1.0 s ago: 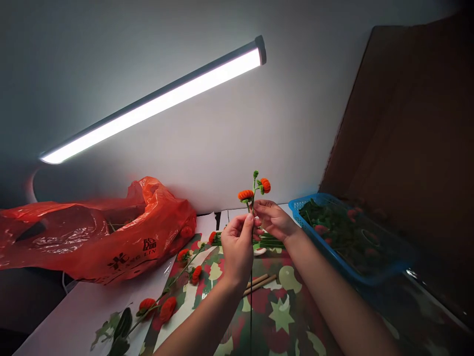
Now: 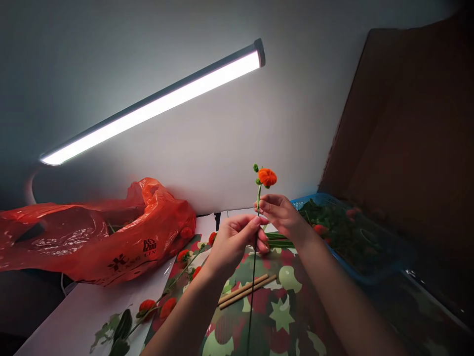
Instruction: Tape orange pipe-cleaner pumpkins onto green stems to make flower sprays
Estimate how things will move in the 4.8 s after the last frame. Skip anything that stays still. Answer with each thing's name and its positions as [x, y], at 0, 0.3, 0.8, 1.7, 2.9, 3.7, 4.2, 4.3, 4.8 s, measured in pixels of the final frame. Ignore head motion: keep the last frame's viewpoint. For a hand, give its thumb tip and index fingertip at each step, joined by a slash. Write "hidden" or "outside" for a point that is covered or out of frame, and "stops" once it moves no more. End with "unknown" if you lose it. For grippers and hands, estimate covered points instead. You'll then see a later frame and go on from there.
roll of green floral tape: [282, 272] [280, 280] [259, 257] [278, 269] [281, 245] [278, 251] stops
left hand: [265, 220]/[269, 227] [264, 221]/[271, 228] [261, 217]/[266, 224] [260, 221]/[263, 233] [250, 209]/[251, 209] [259, 217]/[253, 209] stops
right hand: [259, 204]/[260, 208] [259, 204]/[254, 215] [265, 206]/[258, 211] [262, 212]/[258, 218] [261, 211]/[264, 215] [257, 212]/[262, 218] stops

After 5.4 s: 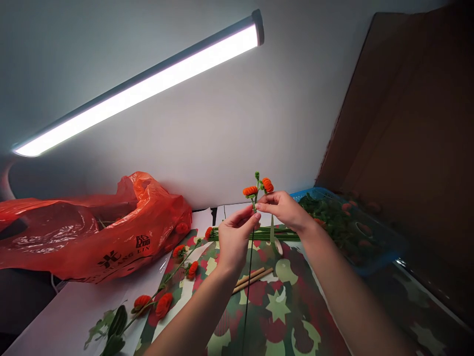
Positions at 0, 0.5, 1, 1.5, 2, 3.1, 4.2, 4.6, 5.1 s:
green wire stem with orange pumpkin and bud: [254, 215] [251, 214] [253, 214] [251, 210] stops
orange pipe-cleaner pumpkin: [250, 192] [251, 191] [249, 192] [255, 188] [261, 188] [249, 181] [263, 183] [263, 185] [261, 181]
roll of green floral tape: [277, 247] [277, 247] [275, 247] [273, 249] [265, 254] [262, 255] [262, 264] [258, 233] [272, 234]
left hand: [259, 214]/[254, 206] [254, 210]/[252, 203] [257, 212]/[239, 212] [256, 209]/[255, 212] [248, 208]/[249, 217] [251, 205]/[253, 215] [256, 210]/[255, 212] [250, 206]/[248, 213] [256, 209]/[255, 213]
right hand: [253, 206]/[257, 213] [252, 205]/[251, 208] [258, 208]/[255, 211] [253, 204]/[255, 206] [253, 205]/[250, 208] [251, 201]/[249, 207] [253, 198]/[252, 200] stops

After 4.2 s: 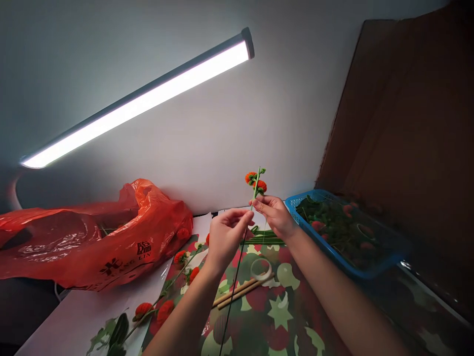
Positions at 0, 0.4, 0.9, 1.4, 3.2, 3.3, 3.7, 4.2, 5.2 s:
green wire stem with orange pumpkin and bud: [250, 212] [244, 214] [247, 212] [247, 212] [237, 221] [238, 220] [245, 218] [246, 218] [238, 213]
orange pipe-cleaner pumpkin: [261, 187] [261, 189] [259, 185] [244, 183] [226, 202] [224, 203] hidden hidden [247, 194]
roll of green floral tape: [261, 269] [257, 237] [271, 238] [253, 300] [239, 245] [246, 250] [280, 277] [234, 263] hidden
left hand: [255, 214]/[254, 216] [248, 210]/[247, 217] [254, 213]/[253, 217] [250, 210]/[253, 220] [230, 206]/[227, 204] [229, 206]/[225, 202] [232, 212]/[237, 209] [237, 210]/[239, 210] [236, 205]/[240, 206]
right hand: [252, 202]/[251, 204] [250, 203]/[247, 204] [248, 205]/[249, 206] [249, 207]/[246, 213] [236, 220]/[237, 226] [238, 219]/[238, 225] [241, 215]/[244, 221] [243, 214]/[247, 221] [238, 212]/[239, 226]

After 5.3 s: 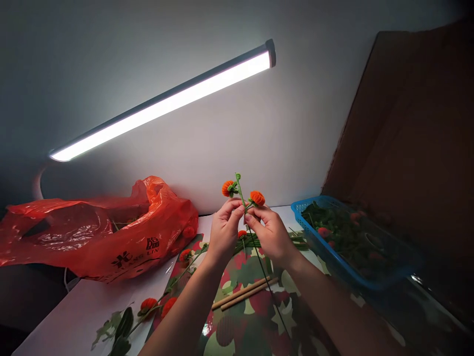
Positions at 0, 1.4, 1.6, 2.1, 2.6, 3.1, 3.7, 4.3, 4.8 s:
green wire stem with orange pumpkin and bud: [247, 215] [245, 217] [247, 217] [244, 221] [243, 215] [251, 225] [253, 216] [249, 219] [251, 220]
orange pipe-cleaner pumpkin: [257, 199] [249, 194] [254, 197] [236, 198] [232, 198] [237, 208] [248, 196] stops
roll of green floral tape: hidden [265, 272] [259, 255] [249, 301] hidden hidden hidden [240, 260] [254, 264]
left hand: [245, 207]/[250, 208] [242, 203]/[249, 205] [248, 209]/[248, 213] [241, 207]/[251, 208] [244, 206]/[249, 209] [249, 218]/[256, 224] [254, 208]/[259, 214] [249, 208]/[250, 217] [248, 208]/[250, 218]
right hand: [245, 215]/[245, 226] [246, 217]/[243, 222] [245, 215]/[241, 220] [244, 219]/[246, 227] [245, 213]/[250, 228] [250, 225]/[254, 235] [251, 215]/[261, 228] [249, 213]/[254, 224] [249, 215]/[251, 220]

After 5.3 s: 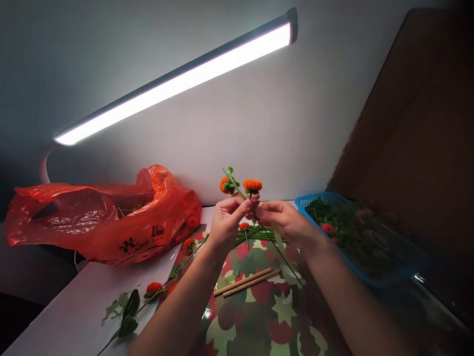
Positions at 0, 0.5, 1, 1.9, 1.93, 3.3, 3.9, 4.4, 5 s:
green wire stem with orange pumpkin and bud: [254, 211] [248, 213] [252, 211] [253, 209] [252, 209] [250, 205] [256, 204] [252, 208] outside
orange pipe-cleaner pumpkin: [253, 186] [248, 187] [247, 185] [251, 187] [252, 187] [236, 185] [264, 180] [249, 178] hidden
roll of green floral tape: [290, 273] [246, 267] [251, 265] [267, 253] [267, 253] hidden hidden [223, 299] outside
left hand: [252, 201]/[254, 209] [249, 202]/[251, 210] [250, 198]/[258, 206] [254, 200]/[261, 203] [254, 200]/[260, 204] [251, 198]/[254, 203] [256, 201]/[260, 207] [254, 202]/[261, 205] [312, 226]/[314, 228]
right hand: [255, 212]/[259, 221] [252, 216]/[246, 207] [254, 214]/[252, 219] [252, 211]/[250, 218] [251, 211]/[251, 220] [250, 210]/[250, 219] [251, 206]/[260, 217] [253, 209]/[251, 213] outside

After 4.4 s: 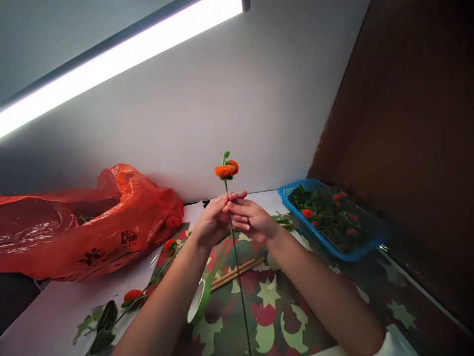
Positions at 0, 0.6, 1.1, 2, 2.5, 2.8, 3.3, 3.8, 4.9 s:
green wire stem with orange pumpkin and bud: [229, 203] outside outside outside outside outside outside [324, 188] [249, 199]
orange pipe-cleaner pumpkin: [224, 172] hidden hidden outside outside outside outside [318, 120] [237, 164]
roll of green floral tape: [199, 301] [473, 253] outside [452, 240] [453, 238] [455, 246] [461, 247] [331, 266] hidden
small green pipe-cleaner leaf: hidden hidden hidden hidden hidden hidden [325, 211] [258, 244] [226, 207]
dark green pipe-cleaner leaf: hidden hidden hidden hidden hidden hidden [329, 217] [258, 259] [225, 264]
left hand: [231, 196]/[239, 199] [291, 215]/[293, 216] [322, 219]/[325, 216] [336, 197]/[325, 201] [331, 211]/[333, 213] [315, 221]/[318, 224] [324, 211]/[320, 212] [256, 246]/[254, 250] [234, 213]/[235, 212]
right hand: [229, 205]/[228, 209] outside outside outside outside outside outside [319, 179]/[322, 195] [247, 205]/[250, 214]

